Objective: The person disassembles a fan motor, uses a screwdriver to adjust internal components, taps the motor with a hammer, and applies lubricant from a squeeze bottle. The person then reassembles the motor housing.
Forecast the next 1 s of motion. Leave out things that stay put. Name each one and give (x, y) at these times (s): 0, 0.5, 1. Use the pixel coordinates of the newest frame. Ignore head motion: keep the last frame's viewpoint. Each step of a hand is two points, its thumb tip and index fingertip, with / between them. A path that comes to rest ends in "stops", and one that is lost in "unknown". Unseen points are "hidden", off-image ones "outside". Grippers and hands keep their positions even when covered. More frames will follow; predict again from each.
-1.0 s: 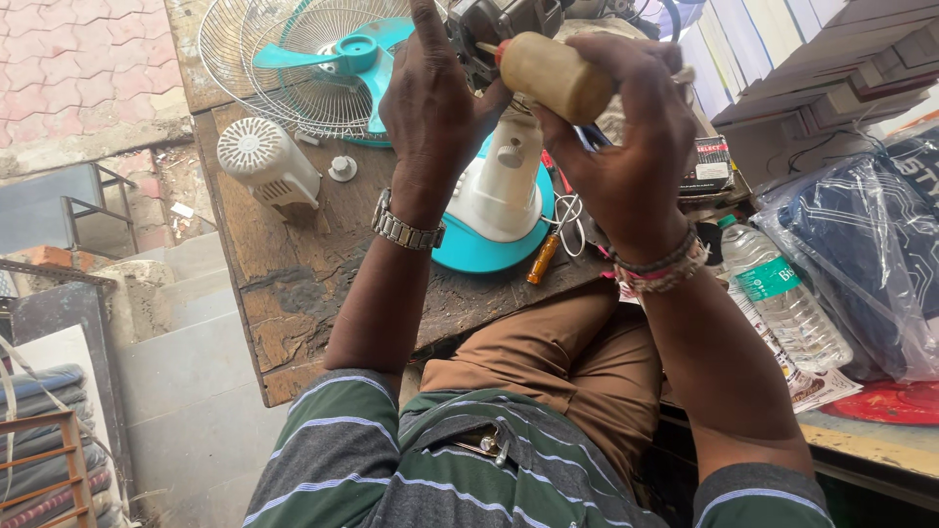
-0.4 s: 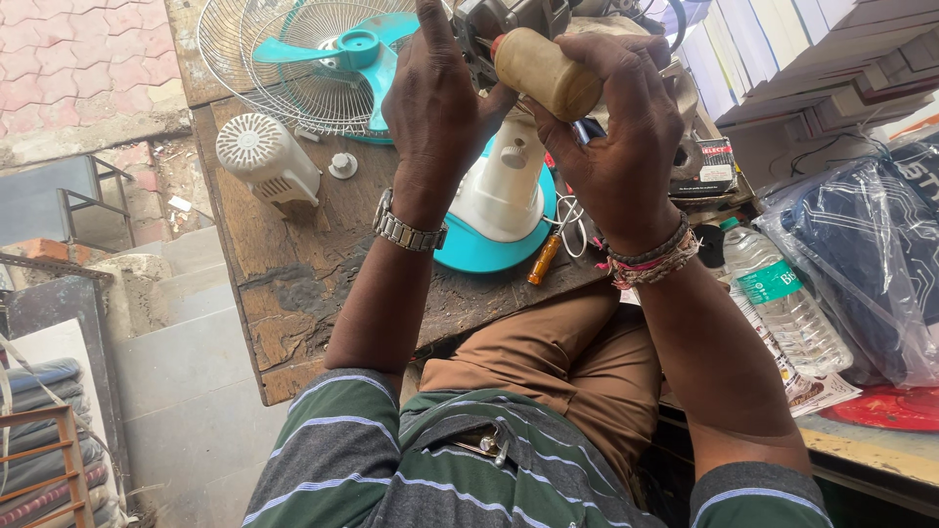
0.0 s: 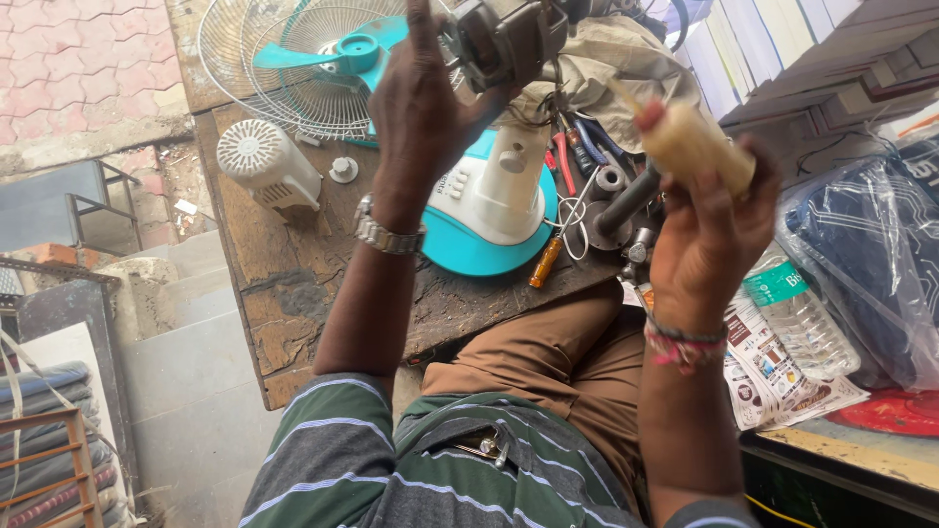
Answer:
yellowish squeeze bottle with red cap: (695, 147) (761, 259) (703, 222)
left hand: (516, 84)/outside (490, 89)/outside (404, 1)/outside
right hand: (708, 177)/(747, 147) (759, 275)/(781, 273) (685, 229)/(723, 209)

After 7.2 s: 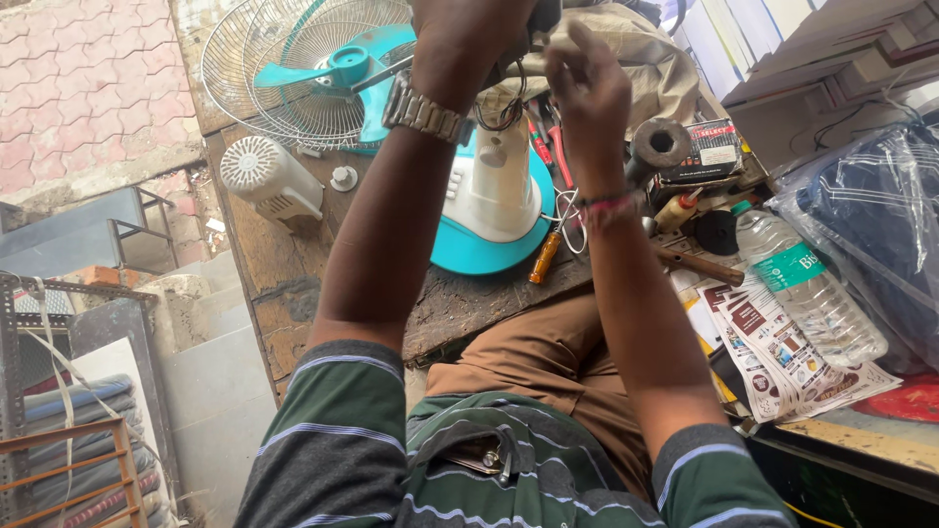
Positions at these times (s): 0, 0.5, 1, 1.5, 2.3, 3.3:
dark metal fan motor: hidden hidden (463, 60) (427, 53) hidden hidden
right hand: (552, 64)/(565, 35) (590, 314)/(600, 295) (604, 331)/(613, 316) (606, 330)/(614, 315) (614, 329)/(624, 315) (609, 327)/(611, 317)

